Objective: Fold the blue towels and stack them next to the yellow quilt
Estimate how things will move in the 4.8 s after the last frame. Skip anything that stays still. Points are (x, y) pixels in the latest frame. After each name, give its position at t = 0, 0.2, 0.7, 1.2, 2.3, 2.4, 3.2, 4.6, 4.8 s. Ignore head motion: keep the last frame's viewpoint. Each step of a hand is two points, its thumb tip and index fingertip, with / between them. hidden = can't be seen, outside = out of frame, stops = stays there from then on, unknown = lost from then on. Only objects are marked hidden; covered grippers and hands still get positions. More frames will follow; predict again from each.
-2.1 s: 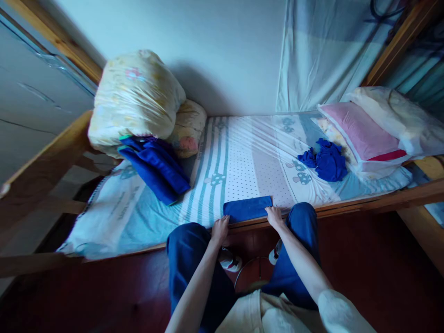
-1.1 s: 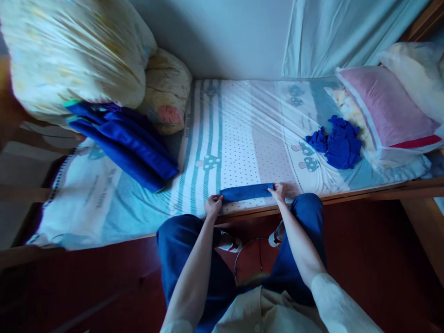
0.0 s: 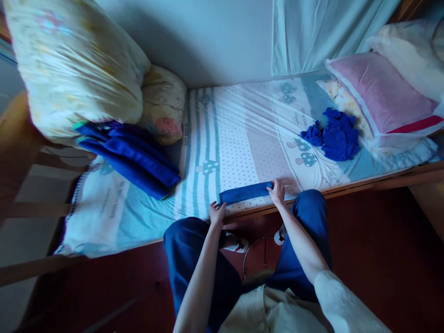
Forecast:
small blue towel: (246, 192) (245, 193) (246, 189) (253, 185) (95, 196) (96, 194) (129, 191) (139, 185) (139, 185)
left hand: (224, 202)/(217, 200) (221, 202)/(219, 200) (221, 188)/(219, 187) (247, 183)/(246, 175) unknown
right hand: (267, 187)/(270, 181) (267, 187)/(268, 182) (267, 188)/(268, 180) (243, 189)/(246, 178) (51, 204)/(80, 190) (51, 201)/(78, 186) (100, 202)/(111, 188) (300, 190)/(303, 182) (305, 182)/(308, 171)

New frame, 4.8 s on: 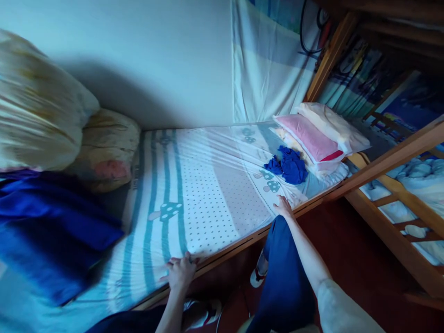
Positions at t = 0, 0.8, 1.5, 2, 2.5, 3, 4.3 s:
long royal blue towel: hidden (292, 168) (290, 171) (275, 201) (276, 219) (286, 224) (304, 291)
right hand: (274, 205)/(275, 196) (283, 185)/(283, 183) (279, 185)/(280, 184) (280, 217)/(282, 217) (286, 242)/(285, 239) (294, 248)/(290, 247) (327, 286)/(308, 276)

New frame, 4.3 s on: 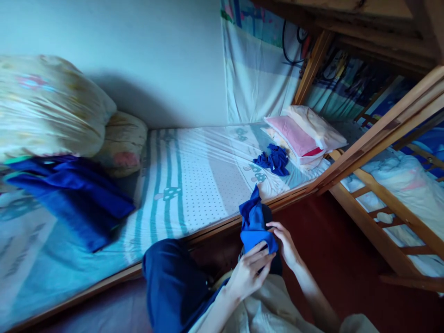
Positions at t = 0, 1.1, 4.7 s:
long royal blue towel: (255, 229) (253, 237) (172, 236)
left hand: (268, 260)/(279, 252) (249, 241)/(259, 238) unknown
right hand: (273, 229)/(264, 227) (266, 246)/(269, 258) (296, 182)/(296, 182)

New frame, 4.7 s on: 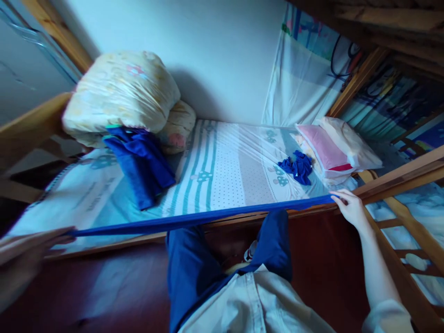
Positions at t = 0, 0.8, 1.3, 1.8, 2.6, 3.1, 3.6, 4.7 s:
long royal blue towel: (212, 216) (230, 210) (231, 152) (234, 175) (235, 180) (230, 175) stops
right hand: (331, 196)/(330, 196) (302, 178)/(302, 180) (294, 160)/(292, 158) (283, 188)/(280, 188) (284, 193)/(281, 187) (223, 192)/(221, 184) (224, 194)/(221, 188) (275, 186)/(275, 180)

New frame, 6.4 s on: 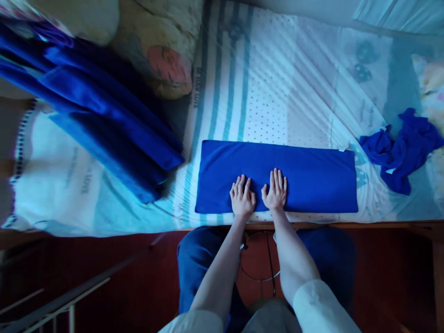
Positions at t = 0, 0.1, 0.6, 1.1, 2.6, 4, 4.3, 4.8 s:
left hand: (251, 190)/(250, 177) (251, 190)/(250, 177) (274, 190)/(279, 175) (233, 181)/(241, 170) (218, 149)/(212, 135) (259, 184)/(255, 169) stops
right hand: (266, 185)/(271, 169) (266, 185)/(271, 169) (270, 185)/(269, 170) (267, 185)/(270, 169) (266, 186)/(270, 169) (324, 160)/(332, 150) (339, 156)/(348, 150) (303, 193)/(296, 197)

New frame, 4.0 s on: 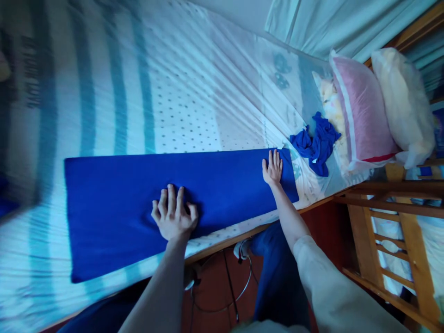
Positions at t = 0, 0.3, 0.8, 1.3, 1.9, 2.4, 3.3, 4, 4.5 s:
long royal blue towel: (201, 194) (201, 194) (201, 194) (201, 194) (201, 194) (216, 188) (222, 193) (260, 261) outside
left hand: (193, 203)/(184, 186) (194, 203)/(184, 185) (194, 202)/(184, 185) (193, 203)/(184, 185) (191, 201)/(186, 184) (225, 160)/(226, 157) (223, 161)/(226, 161) (235, 248)/(228, 221) unknown
right hand: (265, 160)/(270, 151) (277, 154)/(283, 148) (248, 199)/(243, 204) (223, 220)/(230, 228) (223, 217)/(227, 220) (223, 216)/(225, 220) unknown

